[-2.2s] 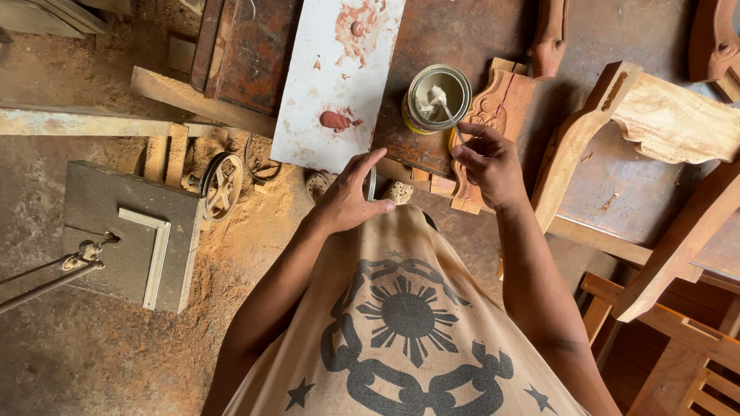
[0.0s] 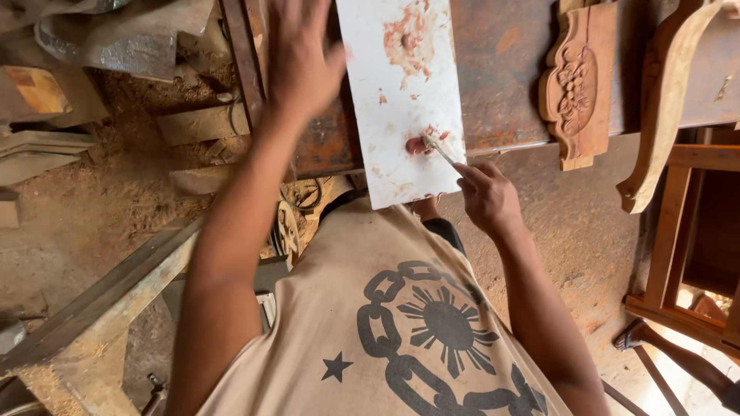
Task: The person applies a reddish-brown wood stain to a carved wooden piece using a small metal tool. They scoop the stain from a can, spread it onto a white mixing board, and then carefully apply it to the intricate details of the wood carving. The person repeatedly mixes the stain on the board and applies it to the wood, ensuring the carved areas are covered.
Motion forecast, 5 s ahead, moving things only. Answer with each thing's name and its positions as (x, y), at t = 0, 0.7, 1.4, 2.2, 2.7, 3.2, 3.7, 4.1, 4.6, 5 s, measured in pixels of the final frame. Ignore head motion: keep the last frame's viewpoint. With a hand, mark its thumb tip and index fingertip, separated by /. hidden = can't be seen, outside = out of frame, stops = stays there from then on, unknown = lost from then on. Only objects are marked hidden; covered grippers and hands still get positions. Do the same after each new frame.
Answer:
small metal spatula: (445, 154) (442, 163) (437, 158) (445, 149) (441, 139) (443, 142) (446, 149) (428, 164) (432, 164) (442, 152)
right hand: (462, 179)/(459, 169) (457, 177)/(450, 175) (458, 173)/(440, 159) (463, 167)/(453, 165) (464, 169)/(448, 158) (456, 167)/(442, 158) (451, 166)/(441, 153) (452, 171)/(434, 163) stops

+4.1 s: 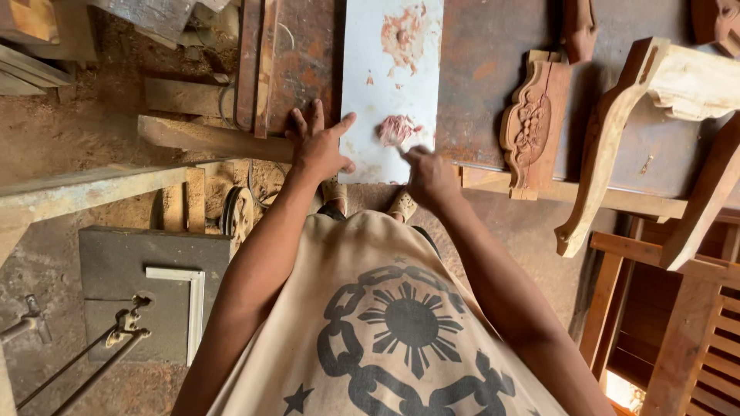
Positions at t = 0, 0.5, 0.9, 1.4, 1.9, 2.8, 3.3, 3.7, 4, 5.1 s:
small metal spatula: (401, 150) (405, 150) (415, 139) (413, 132) (411, 155) (417, 135) (434, 138) (419, 145) (428, 144) (418, 140)
right hand: (421, 160)/(407, 152) (423, 162)/(405, 150) (418, 160)/(407, 148) (420, 152)/(410, 145) (422, 155)/(414, 151) (424, 157)/(416, 150) (448, 160)/(437, 153) (431, 166)/(425, 156) (436, 163)/(430, 154) (436, 153)/(430, 147)

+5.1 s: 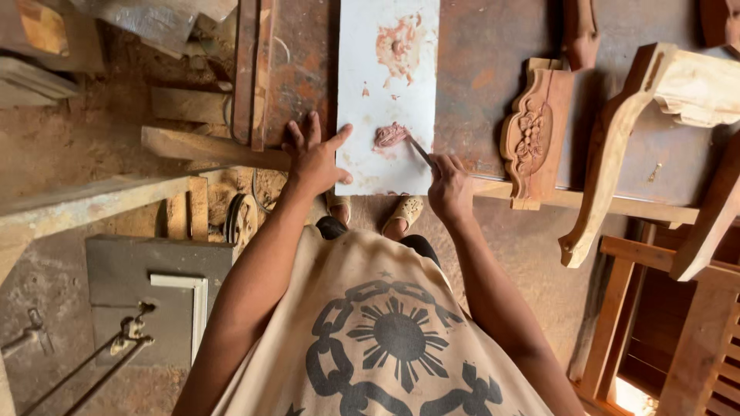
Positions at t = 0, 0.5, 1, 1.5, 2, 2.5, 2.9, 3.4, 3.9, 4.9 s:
small metal spatula: (420, 149) (411, 164) (415, 141) (414, 162) (411, 145) (409, 165) (417, 153) (422, 164) (402, 149) (422, 154)
left hand: (350, 182)/(349, 126) (350, 182)/(349, 125) (349, 181)/(349, 126) (350, 185)/(350, 129) (351, 179)/(351, 123) (351, 178)/(353, 120) (350, 184)/(351, 127) (352, 178)/(352, 123) (353, 180)/(353, 125) (361, 155)/(367, 101)
right hand: (438, 162)/(432, 156) (425, 174)/(421, 167) (428, 156)/(423, 150) (428, 171)/(424, 163) (423, 170)/(419, 159) (426, 176)/(421, 166) (423, 165)/(419, 156) (434, 171)/(431, 161) (413, 168)/(409, 158) (424, 176)/(415, 157)

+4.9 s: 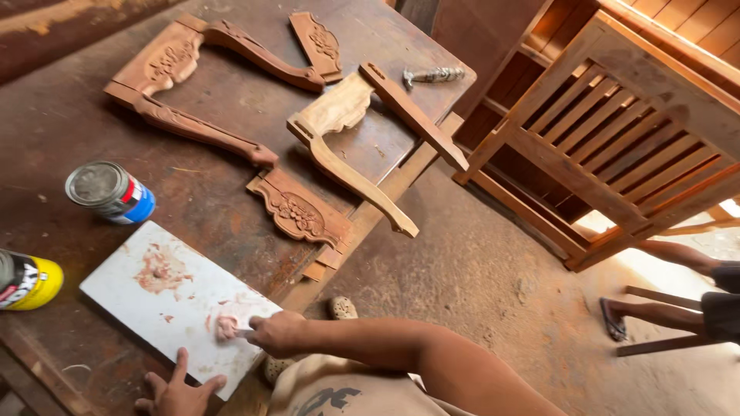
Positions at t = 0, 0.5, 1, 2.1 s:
small metal spatula: (244, 334) (223, 358) (213, 391) (227, 348)
left hand: (223, 381)/(181, 351) (233, 387)/(199, 353) unknown
right hand: (262, 341)/(244, 339) (243, 365)/(234, 370) (234, 396)/(222, 396) (251, 354)/(227, 352)

